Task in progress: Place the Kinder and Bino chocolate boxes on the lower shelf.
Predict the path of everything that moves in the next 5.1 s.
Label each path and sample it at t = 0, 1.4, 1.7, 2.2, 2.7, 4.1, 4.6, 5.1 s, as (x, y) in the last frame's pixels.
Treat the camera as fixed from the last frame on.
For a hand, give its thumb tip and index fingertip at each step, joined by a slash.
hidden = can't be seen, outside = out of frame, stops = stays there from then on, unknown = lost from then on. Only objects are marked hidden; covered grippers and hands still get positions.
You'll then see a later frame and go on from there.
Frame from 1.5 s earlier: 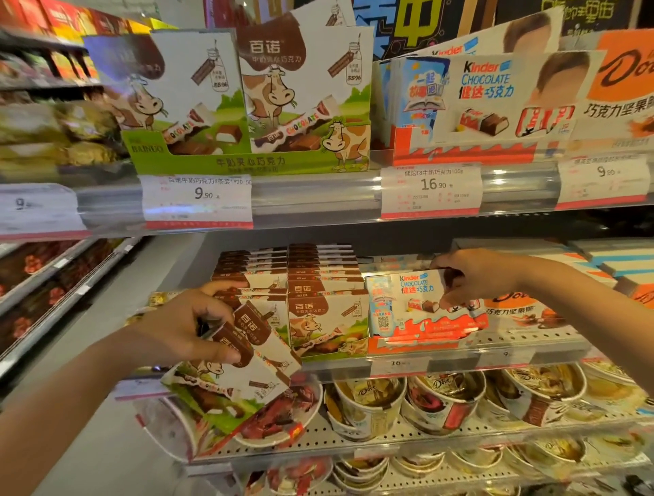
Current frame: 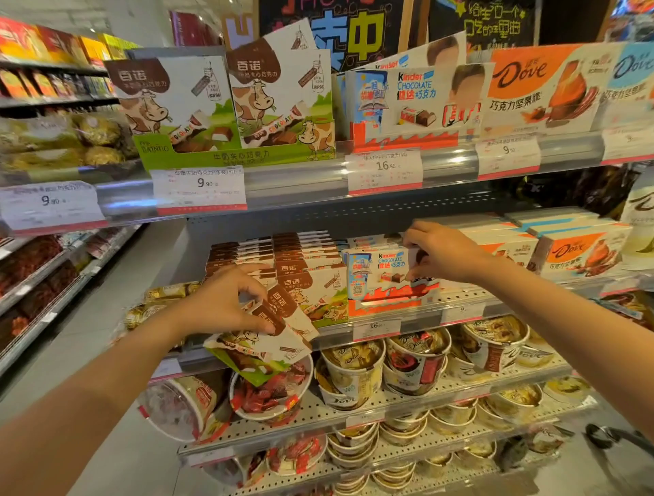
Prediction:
Kinder chocolate box: (390, 274) (395, 266) (396, 265) (419, 244) stops
bunch of Bino chocolate boxes: (264, 335) (277, 331) (280, 331) (281, 325) (276, 339) (279, 322) (279, 321) (282, 312)
Kinder chocolate box: hidden hidden hidden hidden hidden (389, 214) (378, 223) (370, 229)
left hand: (285, 331)/(278, 322) (288, 314)/(290, 305) (296, 314)/(291, 304) (285, 313)/(283, 302) (284, 332)/(278, 323) (287, 313)/(280, 302) (287, 313)/(279, 303) (292, 301)/(285, 293)
right hand: (405, 273)/(398, 241) (395, 289)/(373, 233) (391, 287)/(374, 228) (306, 273)/(301, 264) (297, 264)/(292, 268) (424, 212)/(419, 203) unknown

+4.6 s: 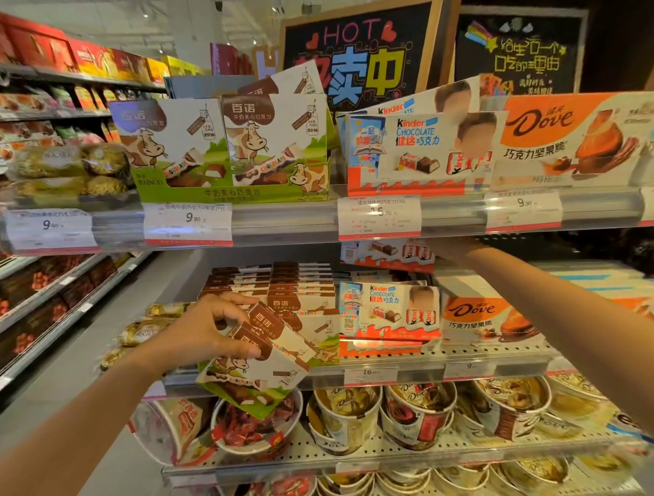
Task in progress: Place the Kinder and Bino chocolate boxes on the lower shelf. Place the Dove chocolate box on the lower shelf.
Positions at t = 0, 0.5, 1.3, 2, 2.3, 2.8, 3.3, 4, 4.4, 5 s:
bunch of Bino chocolate boxes: (255, 362) (258, 354) (266, 317) (284, 307) (280, 312) (275, 320) (281, 327) (278, 334) (277, 327) (277, 327)
left hand: (261, 357)/(261, 341) (266, 346)/(267, 332) (266, 308)/(268, 290) (250, 296)/(231, 262) (246, 308)/(250, 283) (210, 319)/(216, 302) (212, 325)/(251, 288) (241, 334)/(244, 284) (249, 338)/(244, 283) (271, 293)/(272, 283)

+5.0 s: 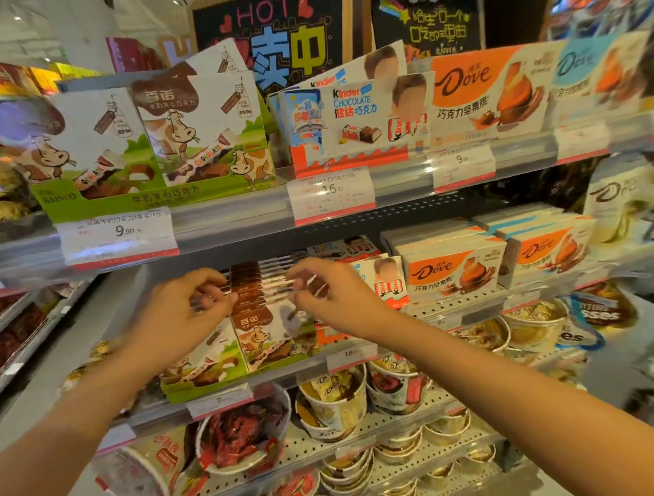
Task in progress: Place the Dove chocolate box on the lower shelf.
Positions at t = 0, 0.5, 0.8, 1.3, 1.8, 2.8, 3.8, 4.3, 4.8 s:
orange Dove chocolate box: (455, 270) (455, 270) (465, 269) (480, 269) (523, 223) (585, 179) (578, 181) (582, 193) (577, 182)
left hand: (236, 297)/(235, 287) (387, 268)/(391, 257) (437, 273)/(432, 249) (445, 272)/(430, 252) (455, 195)/(424, 233) (541, 250)/(523, 236) (544, 237)/(529, 222) (526, 236)/(513, 220) (524, 214)/(511, 221)
right hand: (290, 290)/(282, 273) (454, 250)/(454, 242) (489, 264)/(477, 239) (486, 264)/(495, 248) (523, 208)/(516, 200) (601, 159)/(587, 148) (602, 154)/(593, 142) (606, 165)/(593, 157) (611, 148)/(601, 141)

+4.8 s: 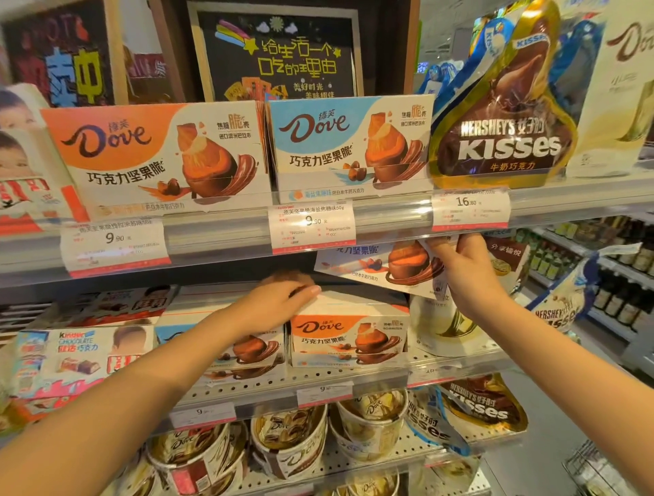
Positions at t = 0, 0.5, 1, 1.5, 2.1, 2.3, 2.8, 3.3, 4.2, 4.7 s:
orange Dove chocolate box: (383, 264) (395, 266) (386, 264) (340, 319) (327, 329) stops
blue Dove chocolate box: hidden (348, 308) (345, 318) (276, 348) (196, 357) (188, 357) (212, 353) (208, 355) (226, 350) (230, 346)
blue Dove chocolate box: (230, 353) (230, 353) (230, 353) (230, 353) (230, 353) (230, 353) (202, 331) (196, 328) (258, 276) (336, 284)
left hand: (321, 292)/(320, 296) (312, 315)/(311, 302) (301, 310)/(309, 295) (218, 353)/(229, 322) (130, 370)/(146, 341) (128, 371)/(140, 342) (158, 373)/(168, 346) (158, 378)/(159, 351) (185, 354)/(184, 333) (234, 338)/(233, 298)
right hand: (424, 228)/(430, 215) (437, 232)/(445, 214) (424, 234)/(434, 218) (371, 313)/(377, 303) (255, 322)/(261, 308) (271, 319)/(260, 311) (252, 329)/(261, 315) (247, 325)/(255, 307) (316, 258)/(307, 244) (376, 272)/(374, 256)

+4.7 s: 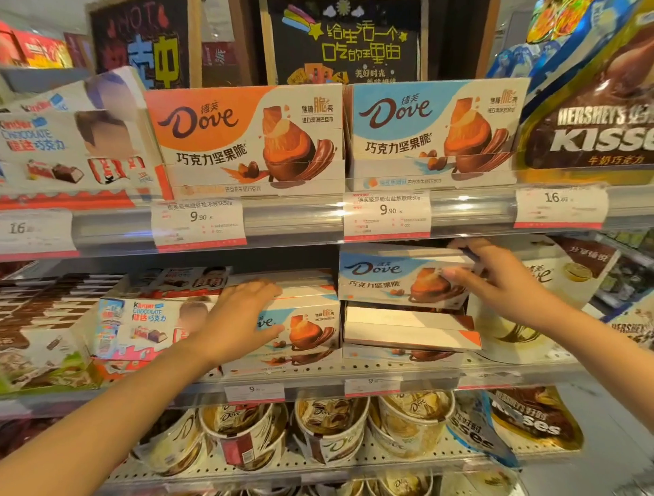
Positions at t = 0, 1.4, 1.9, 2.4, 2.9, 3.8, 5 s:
blue Dove chocolate box: (284, 329) (285, 331) (283, 332) (282, 331) (283, 310) (298, 287) (394, 258)
blue Dove chocolate box: (406, 276) (404, 294) (404, 289) (402, 293) (401, 296) hidden hidden
left hand: (289, 322)/(288, 283) (288, 321)/(290, 286) (283, 335)/(277, 303) (286, 336)/(282, 317) (281, 313)/(274, 303) (280, 303)/(265, 283) (381, 331)/(368, 295)
right hand: (441, 268)/(437, 251) (421, 296)/(410, 272) (425, 274)/(411, 268) (413, 288)/(427, 291) (411, 298)/(429, 304) (333, 286)/(318, 266) (439, 260)/(439, 248)

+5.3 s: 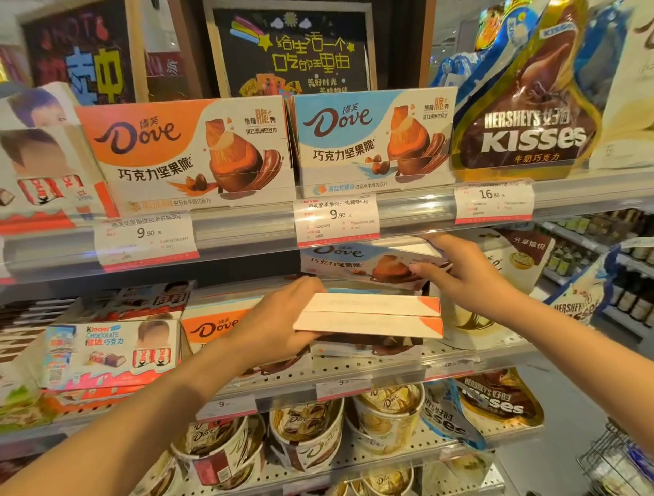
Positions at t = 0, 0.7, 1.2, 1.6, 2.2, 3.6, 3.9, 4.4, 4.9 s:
orange Dove chocolate box: (370, 305) (233, 303) (224, 304) (236, 316) (237, 311) (237, 325) stops
orange Dove chocolate box: (368, 327) (237, 331) (232, 334) (244, 347) (243, 344) (246, 354) stops
blue Dove chocolate box: (370, 263) (364, 313) (365, 321) (369, 329) (375, 335) stops
blue Dove chocolate box: hidden hidden hidden hidden hidden (246, 294) (237, 287) (327, 266) (358, 272)
left hand: (329, 327)/(329, 289) (205, 348)/(197, 312) (203, 343)/(194, 317) (218, 348)/(213, 320) (232, 336)/(239, 305) (249, 352)/(251, 294) (246, 356)/(243, 312) (293, 329)/(287, 316) (319, 311)/(314, 336)
right hand: (409, 263)/(401, 245) (393, 308)/(387, 294) (366, 304)/(348, 280) (375, 313)/(356, 292) (383, 323)/(360, 302) (282, 297)/(280, 291) (278, 273)/(271, 261) (374, 255)/(373, 247) (417, 252)/(408, 249)

